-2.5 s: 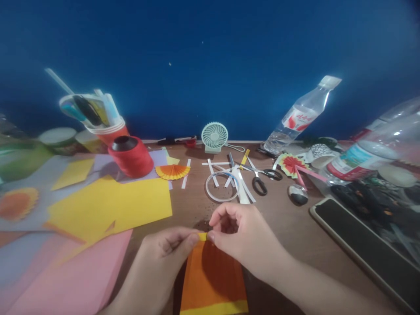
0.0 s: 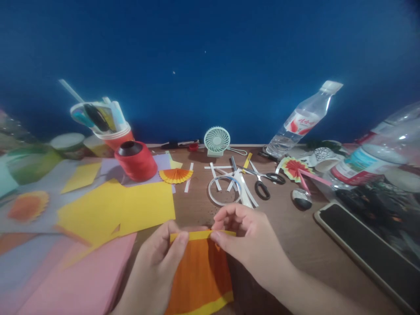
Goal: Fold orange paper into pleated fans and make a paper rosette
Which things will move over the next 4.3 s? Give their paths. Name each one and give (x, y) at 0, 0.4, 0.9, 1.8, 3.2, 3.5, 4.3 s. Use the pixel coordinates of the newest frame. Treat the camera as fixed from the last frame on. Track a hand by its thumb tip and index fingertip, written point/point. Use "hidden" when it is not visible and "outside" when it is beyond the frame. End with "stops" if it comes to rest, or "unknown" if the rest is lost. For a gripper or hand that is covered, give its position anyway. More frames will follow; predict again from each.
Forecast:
orange paper with yellow edges: (201, 271) (200, 267) (200, 270) (205, 266) (211, 278) stops
left hand: (189, 233)/(179, 253) (183, 231)/(180, 249) (183, 234)/(181, 252) (202, 244)/(204, 252) (206, 250)/(194, 279) (208, 256)/(192, 281) (204, 252)/(191, 279)
right hand: (215, 236)/(216, 225) (217, 230)/(220, 222) (219, 235)/(222, 226) (220, 231)/(223, 218) (220, 235)/(232, 225) (221, 236)/(233, 226) (219, 239)/(233, 208)

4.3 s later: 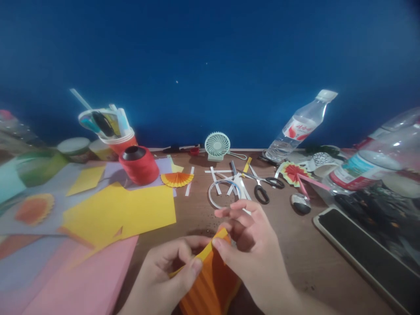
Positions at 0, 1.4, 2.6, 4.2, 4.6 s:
orange paper with yellow edges: (211, 280) (212, 279) (205, 270) (196, 269) (197, 268)
left hand: (204, 254)/(192, 280) (205, 248)/(204, 266) (193, 231)/(194, 241) unknown
right hand: (219, 242)/(233, 212) (208, 244)/(208, 242) (214, 232)/(214, 234) (218, 234)/(206, 233) (218, 234)/(207, 232)

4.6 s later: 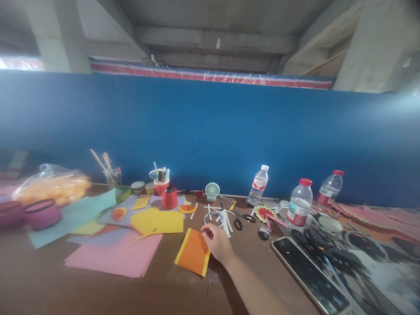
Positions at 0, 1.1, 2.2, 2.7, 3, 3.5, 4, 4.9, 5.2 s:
orange paper with yellow edges: (194, 252) (194, 254) (194, 252) (192, 247) (194, 241) (206, 236) stops
right hand: (207, 234)/(202, 233) (206, 234)/(201, 233) (206, 234)/(201, 232) (205, 231)/(202, 228) (211, 229)/(205, 222) (217, 223)/(213, 214) (214, 223)/(213, 219) stops

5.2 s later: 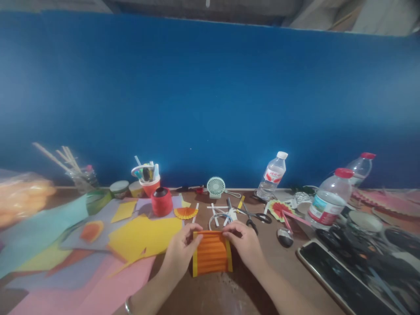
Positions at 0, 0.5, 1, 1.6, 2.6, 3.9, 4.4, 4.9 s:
orange paper with yellow edges: (212, 253) (212, 256) (216, 259) (213, 255) (209, 253) (212, 252) (212, 251) (215, 264)
left hand: (200, 235)/(201, 233) (200, 233)/(201, 234) (202, 240)/(204, 239) (200, 235)/(198, 235) (195, 234)/(198, 232) (199, 234)/(199, 236) (199, 235)/(200, 233) (199, 244)/(202, 249)
right hand: (226, 233)/(224, 234) (226, 234)/(221, 227) (225, 235)/(222, 237) (225, 232)/(223, 226) (225, 234)/(220, 233) (225, 235)/(225, 237) (224, 238)/(223, 234) (228, 244)/(223, 249)

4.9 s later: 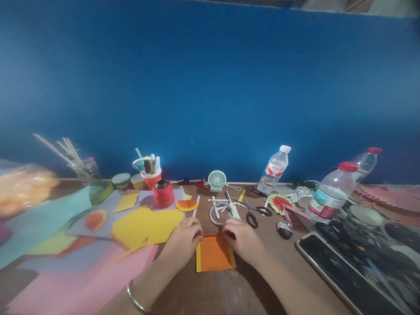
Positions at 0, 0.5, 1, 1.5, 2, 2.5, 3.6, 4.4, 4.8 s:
orange paper with yellow edges: (215, 253) (215, 255) (215, 256) (216, 257) (216, 259) (217, 261) (217, 262) (216, 254) (216, 256)
left hand: (200, 235)/(203, 239) (201, 237)/(203, 244) (200, 240)/(200, 247) (202, 243)/(203, 247) (203, 244)/(204, 245) (199, 249)/(202, 256) (202, 247)/(204, 252) (193, 249)/(200, 249) (193, 250)/(201, 251)
right hand: (228, 235)/(223, 239) (226, 236)/(218, 237) (226, 239)/(218, 241) (223, 243)/(223, 246) (224, 242)/(222, 245) (224, 247)/(222, 249) (229, 245)/(222, 248) (225, 245)/(221, 246) (228, 245)/(221, 250)

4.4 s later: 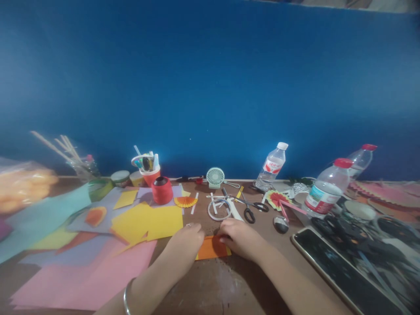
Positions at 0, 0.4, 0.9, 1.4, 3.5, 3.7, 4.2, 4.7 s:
left hand: (191, 243)/(198, 244) (191, 244)/(199, 246) (197, 245)/(197, 248) (193, 239)/(199, 246) (194, 245)/(199, 250) (195, 244)/(199, 250) (205, 248)/(204, 248) (204, 240)/(209, 242)

